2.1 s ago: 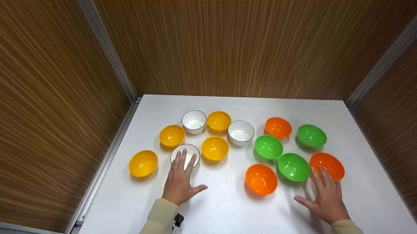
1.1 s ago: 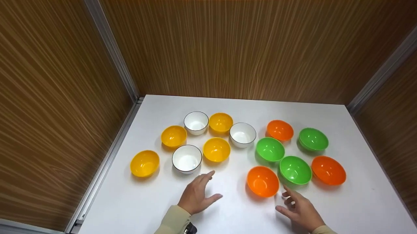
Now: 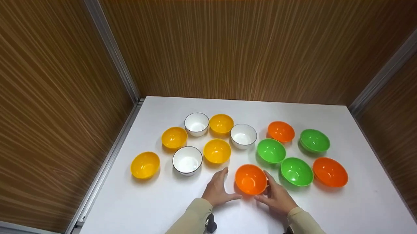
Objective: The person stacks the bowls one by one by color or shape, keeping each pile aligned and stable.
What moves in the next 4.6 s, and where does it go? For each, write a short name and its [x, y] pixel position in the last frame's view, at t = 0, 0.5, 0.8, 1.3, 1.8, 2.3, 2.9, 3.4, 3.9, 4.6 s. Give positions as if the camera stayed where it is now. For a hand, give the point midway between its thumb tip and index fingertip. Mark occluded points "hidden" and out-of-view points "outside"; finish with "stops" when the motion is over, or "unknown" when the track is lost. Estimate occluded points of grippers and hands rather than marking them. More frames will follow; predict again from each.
orange bowl: [251, 179] [242, 179] [242, 178] [242, 178] [242, 179] [242, 178] [244, 173] stops
orange bowl: [330, 172] [330, 172] [330, 172] [330, 172] [330, 172] [330, 172] [326, 170] [325, 171] [326, 170] [330, 163]
left hand: [238, 179] [239, 178] [240, 178] [240, 178] [241, 178] [241, 177] [243, 172] stops
right hand: [263, 181] [253, 180] [253, 180] [259, 178] [309, 155] [336, 159] [330, 166] [329, 168] [329, 168] [334, 159]

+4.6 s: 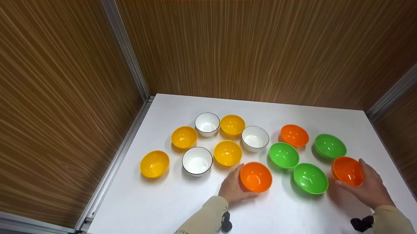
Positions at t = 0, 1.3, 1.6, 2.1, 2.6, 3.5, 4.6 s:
orange bowl: [348, 172] [296, 157] [283, 159] [270, 163] [260, 170] [254, 176] [255, 176]
right hand: [352, 167] [298, 154] [285, 156] [273, 160] [263, 167] [257, 174] [259, 172]

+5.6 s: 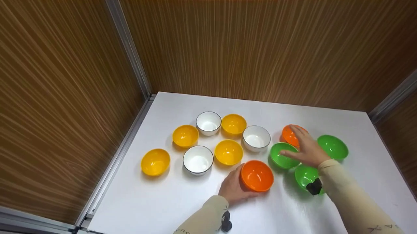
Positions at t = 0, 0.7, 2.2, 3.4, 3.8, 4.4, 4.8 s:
right hand: [287, 137] [307, 122] [306, 146] unknown

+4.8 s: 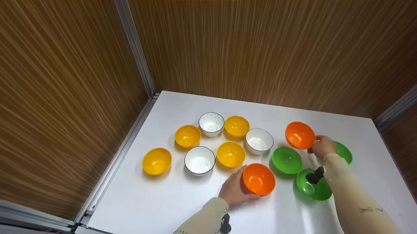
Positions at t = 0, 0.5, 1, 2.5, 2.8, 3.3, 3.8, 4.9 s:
orange bowl: [300, 135] [294, 137] [281, 145] [263, 175] [263, 177] stops
right hand: [317, 139] [311, 138] [297, 139] [276, 161] [275, 163] [274, 163] [271, 164] [270, 166]

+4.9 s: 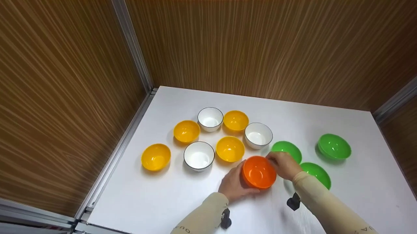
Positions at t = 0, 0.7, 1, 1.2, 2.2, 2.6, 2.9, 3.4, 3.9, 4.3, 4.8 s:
green bowl: [315, 175] [315, 175] [315, 175] [315, 175] [315, 175] [313, 181] [313, 182] [309, 180] [305, 182] [302, 182] [300, 178]
left hand: [256, 172] [256, 172] [256, 172] [256, 172] [254, 174] [250, 189] [263, 202] [291, 205] [295, 192] [295, 187] [293, 181]
right hand: [269, 160] [269, 160] [269, 160] [270, 158] [318, 164] [316, 173] [315, 175] [310, 174] [306, 171] [304, 169] [304, 167]

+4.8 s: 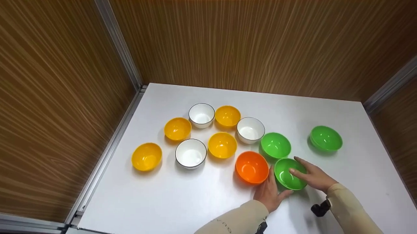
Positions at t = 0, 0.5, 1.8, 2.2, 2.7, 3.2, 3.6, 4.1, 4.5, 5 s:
green bowl: [291, 174] [292, 174] [288, 176] [288, 176] [288, 176] [290, 174] [291, 175] [291, 177] [290, 180] [287, 184]
green bowl: [276, 146] [276, 146] [272, 145] [272, 144] [272, 144] [280, 140] [290, 142] [293, 151] [293, 159] [291, 165]
right hand: [297, 161] [298, 145] [274, 142] [273, 143] [273, 142] [281, 138] [290, 140] [293, 149] [293, 158] [291, 164]

